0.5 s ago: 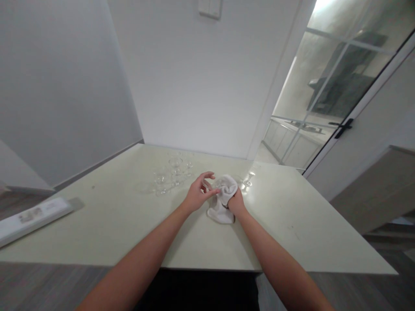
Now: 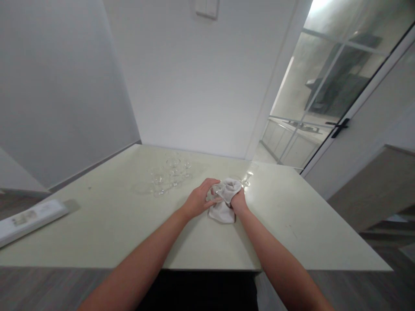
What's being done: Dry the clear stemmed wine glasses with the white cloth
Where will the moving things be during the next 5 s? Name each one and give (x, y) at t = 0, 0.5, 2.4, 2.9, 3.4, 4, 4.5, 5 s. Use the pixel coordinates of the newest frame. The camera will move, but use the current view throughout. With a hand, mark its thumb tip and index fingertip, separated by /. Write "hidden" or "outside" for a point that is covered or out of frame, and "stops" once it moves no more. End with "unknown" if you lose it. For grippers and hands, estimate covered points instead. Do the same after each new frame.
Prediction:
white cloth: (225, 201) (223, 203) hidden hidden (215, 209) (218, 209) (222, 200) (223, 200)
clear stemmed wine glass: (217, 191) (207, 180) (243, 194) (245, 194) (247, 188) stops
clear stemmed wine glass: (157, 182) (157, 182) (157, 182) (157, 182) (156, 182) (156, 181) (188, 184) (207, 195)
left hand: (220, 199)/(220, 183) (213, 184)/(204, 172) (254, 208)/(246, 195) (254, 208)/(250, 197) (195, 182)/(185, 170) (170, 172)/(153, 174) (196, 192)/(183, 175) (208, 203)/(208, 191)

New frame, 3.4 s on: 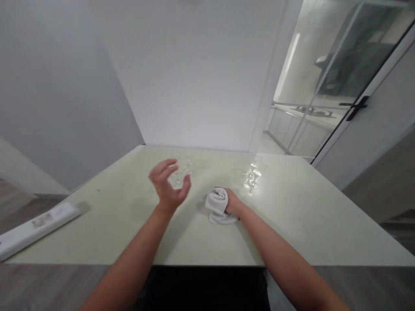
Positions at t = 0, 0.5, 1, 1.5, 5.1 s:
white cloth: (219, 205) (221, 205) (225, 196) (225, 195) (227, 199)
clear stemmed wine glass: (157, 181) (157, 180) (187, 182) (207, 191) (214, 186)
left hand: (194, 179)/(182, 167) (170, 170)/(154, 174) (197, 189)/(183, 173) (209, 200)/(209, 187) (209, 194)/(212, 181)
right hand: (212, 204)/(215, 201) (213, 204)/(215, 199) (235, 179)/(214, 183) (242, 177)/(217, 177) (225, 185)/(224, 183)

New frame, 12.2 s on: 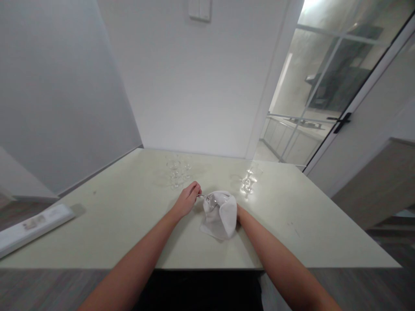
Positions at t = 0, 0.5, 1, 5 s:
white cloth: hidden (220, 217) (221, 218) (222, 206)
clear stemmed wine glass: (211, 201) (212, 203) (212, 203) (221, 185)
left hand: (200, 186)/(200, 194) (200, 187)/(200, 195) (199, 187)/(199, 195) (211, 197)/(211, 199)

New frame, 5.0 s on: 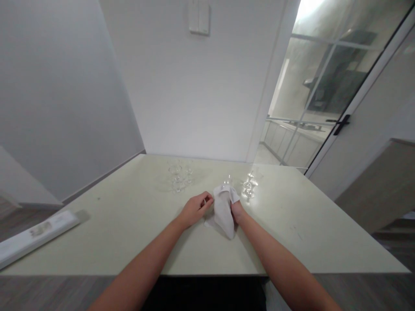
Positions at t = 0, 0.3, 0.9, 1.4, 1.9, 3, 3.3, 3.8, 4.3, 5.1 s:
clear stemmed wine glass: (222, 189) (223, 189) (205, 196) stops
left hand: (213, 201)/(213, 204) (214, 207)/(214, 207) (206, 198)/(204, 186) stops

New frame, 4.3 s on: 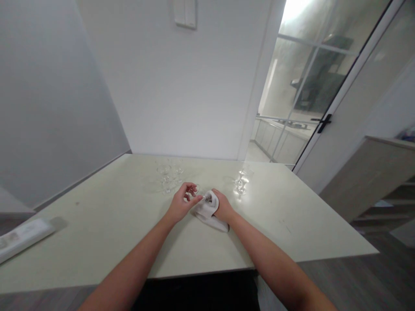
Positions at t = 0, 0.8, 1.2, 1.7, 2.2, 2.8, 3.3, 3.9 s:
left hand: (201, 196)/(196, 189) (201, 196)/(196, 188) (201, 196)/(196, 189) (201, 196)/(196, 189) (201, 199)/(195, 184) (199, 195)/(193, 184) (198, 195)/(188, 178) (201, 198)/(191, 178)
right hand: (206, 206)/(209, 203) (206, 207)/(208, 204) (205, 207)/(207, 204) (207, 207)/(207, 205) (207, 209)/(206, 206) (206, 201)/(204, 200) (209, 193)/(205, 195) (207, 196)/(205, 196)

